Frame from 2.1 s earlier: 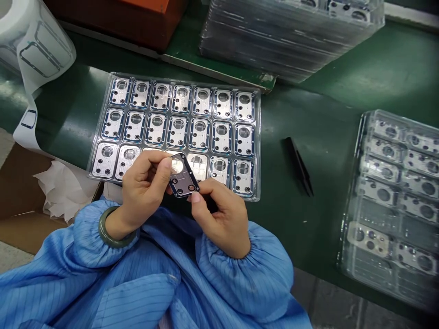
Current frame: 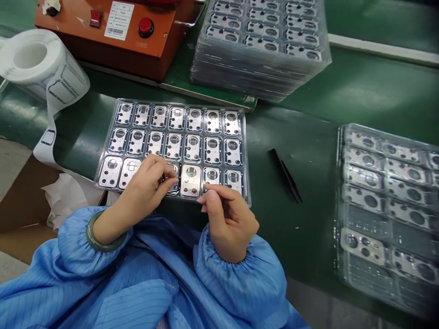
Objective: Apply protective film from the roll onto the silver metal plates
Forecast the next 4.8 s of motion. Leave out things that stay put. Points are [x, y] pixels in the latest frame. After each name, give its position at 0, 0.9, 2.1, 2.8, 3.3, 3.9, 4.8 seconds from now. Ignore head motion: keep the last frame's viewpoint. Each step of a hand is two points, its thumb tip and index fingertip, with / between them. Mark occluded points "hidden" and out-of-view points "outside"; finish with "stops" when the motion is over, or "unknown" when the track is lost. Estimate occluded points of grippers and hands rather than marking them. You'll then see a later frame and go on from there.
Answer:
silver metal plate: [173, 178] [202, 185] [193, 177] stops
silver metal plate: [191, 180] [190, 178] [172, 176] stops
left hand: [174, 178]/[176, 178] [198, 202]/[199, 186] [96, 197]/[91, 189] [58, 146]/[39, 138] [68, 146]/[22, 136] [65, 145]/[18, 141] [43, 139]/[47, 139]
right hand: [208, 193]/[204, 185] [213, 186]/[206, 179] [216, 179]/[215, 173] [214, 173]/[220, 169] [214, 173]/[218, 168] [218, 178]/[258, 160] unknown

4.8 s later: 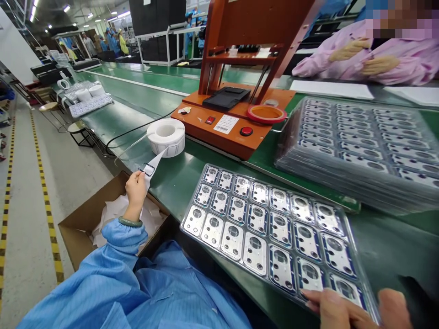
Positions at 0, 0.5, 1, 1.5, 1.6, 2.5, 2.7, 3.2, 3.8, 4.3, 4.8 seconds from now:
dark U-shaped protective film: [147, 170] [141, 170] [220, 198] [303, 264] [305, 266] [289, 257] [282, 256] [268, 259] [267, 257] stops
left hand: [143, 173]/[143, 172] [135, 173]/[134, 171] [206, 199]/[202, 195] [278, 259]/[280, 254] [277, 260]/[279, 255] [261, 247]/[255, 251] [253, 246]/[250, 251] [247, 256]/[246, 259] stops

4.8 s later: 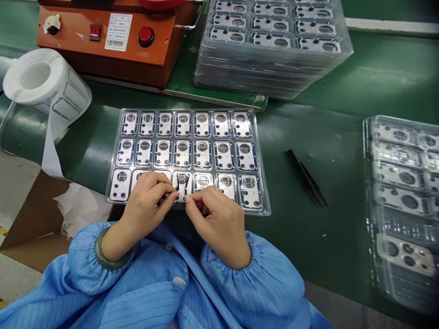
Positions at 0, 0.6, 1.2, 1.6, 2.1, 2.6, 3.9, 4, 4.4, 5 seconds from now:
silver metal plate: [182, 186] [182, 186] [182, 186] [182, 186] [184, 182] [201, 175] [193, 182] [191, 185] [187, 187] [184, 189]
dark U-shaped protective film: [182, 186] [182, 187] [182, 187] [181, 188] [184, 185] [201, 180] [193, 184] [192, 186] [188, 188] [184, 190]
left hand: [175, 191]/[174, 193] [174, 191]/[173, 193] [172, 196]/[173, 192] [172, 195]/[172, 193] [170, 190]/[174, 186] [184, 185]/[188, 173] [182, 183]/[186, 178] [180, 182]/[185, 176] [177, 178]/[183, 180] [175, 179]/[179, 187]
right hand: [190, 197]/[190, 206] [192, 197]/[190, 206] [188, 200]/[193, 207] [189, 199]/[193, 206] [197, 197]/[195, 202] [205, 195]/[208, 200] [198, 202]/[199, 205] [196, 204]/[198, 206] [195, 204]/[196, 207] [193, 204]/[193, 208]

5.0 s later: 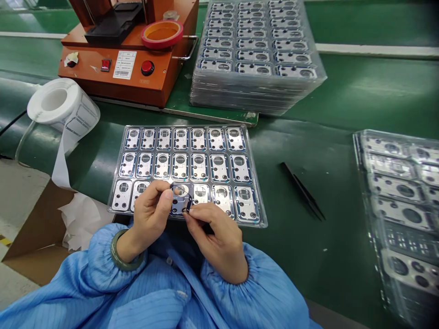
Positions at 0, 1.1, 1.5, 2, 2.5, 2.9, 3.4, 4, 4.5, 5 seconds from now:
silver metal plate: [180, 199] [177, 200] [176, 200] [175, 200] [176, 201] [181, 214] [189, 226] [185, 227] [189, 225] [183, 211]
dark U-shaped protective film: [180, 200] [177, 201] [176, 202] [174, 202] [176, 202] [180, 215] [189, 227] [185, 228] [188, 226] [183, 212]
left hand: [171, 190]/[175, 197] [165, 184]/[168, 191] [166, 184]/[168, 192] [165, 185]/[167, 193] [166, 187]/[168, 194] [175, 195]/[175, 204] [183, 205]/[179, 213] [177, 208]/[182, 214] [175, 200]/[185, 207] [176, 191]/[175, 199]
right hand: [188, 214]/[187, 218] [192, 216]/[185, 211] [190, 213]/[187, 207] [192, 212]/[192, 203] [191, 213]/[186, 216] [194, 213]/[192, 222] [198, 213]/[200, 231] [190, 216]/[191, 231] [197, 214]/[199, 233] [198, 213]/[197, 228]

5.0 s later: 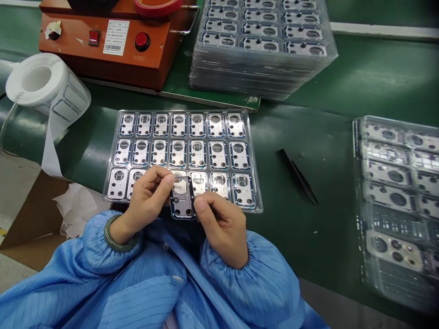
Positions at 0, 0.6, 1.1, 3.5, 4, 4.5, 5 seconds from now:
silver metal plate: [182, 197] [179, 189] [176, 184] stops
dark U-shaped protective film: [182, 198] [179, 190] [177, 185] [177, 181] stops
white roll of protective film: [45, 87] [45, 87] [45, 87] [33, 117] [31, 121] [47, 110] [62, 96]
dark U-shaped protective film: hidden hidden hidden hidden [54, 178] [62, 185] [63, 175]
left hand: [174, 178]/[173, 186] [166, 173]/[167, 180] [169, 170]/[170, 174] [39, 199]/[40, 184] [42, 209]/[44, 191] [51, 216]/[50, 200] [78, 204]/[66, 195]
right hand: [197, 199]/[195, 214] [193, 205]/[186, 202] [200, 197]/[195, 188] [61, 167]/[52, 161] [16, 122]/[52, 126] [40, 108]/[68, 114] [53, 96]/[64, 95]

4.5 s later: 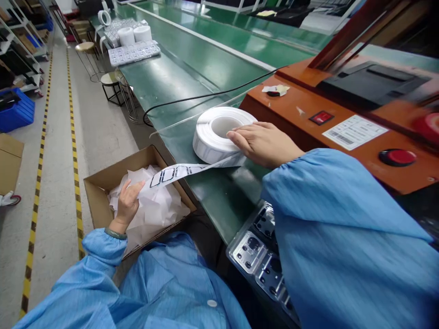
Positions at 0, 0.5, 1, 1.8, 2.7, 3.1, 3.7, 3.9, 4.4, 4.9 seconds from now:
white roll of protective film: [224, 135] [245, 134] [244, 135] [247, 136] stops
dark U-shaped protective film: [158, 179] [165, 172] [162, 169] [153, 180] [154, 176] [153, 180] [126, 184] [107, 164] [314, 294] outside
left hand: [134, 195]/[145, 184] [158, 204]/[153, 187] [162, 187]/[155, 176] [154, 187]/[152, 177] [150, 185]/[148, 183] [149, 187]/[145, 186] [121, 191]/[113, 192] [112, 174]/[110, 177] [296, 293]/[289, 287] [327, 325]/[326, 323]
right hand: [227, 135]/[227, 144] [255, 138]/[245, 133] [316, 214]/[294, 194] [308, 236]/[294, 224] outside outside outside outside outside outside

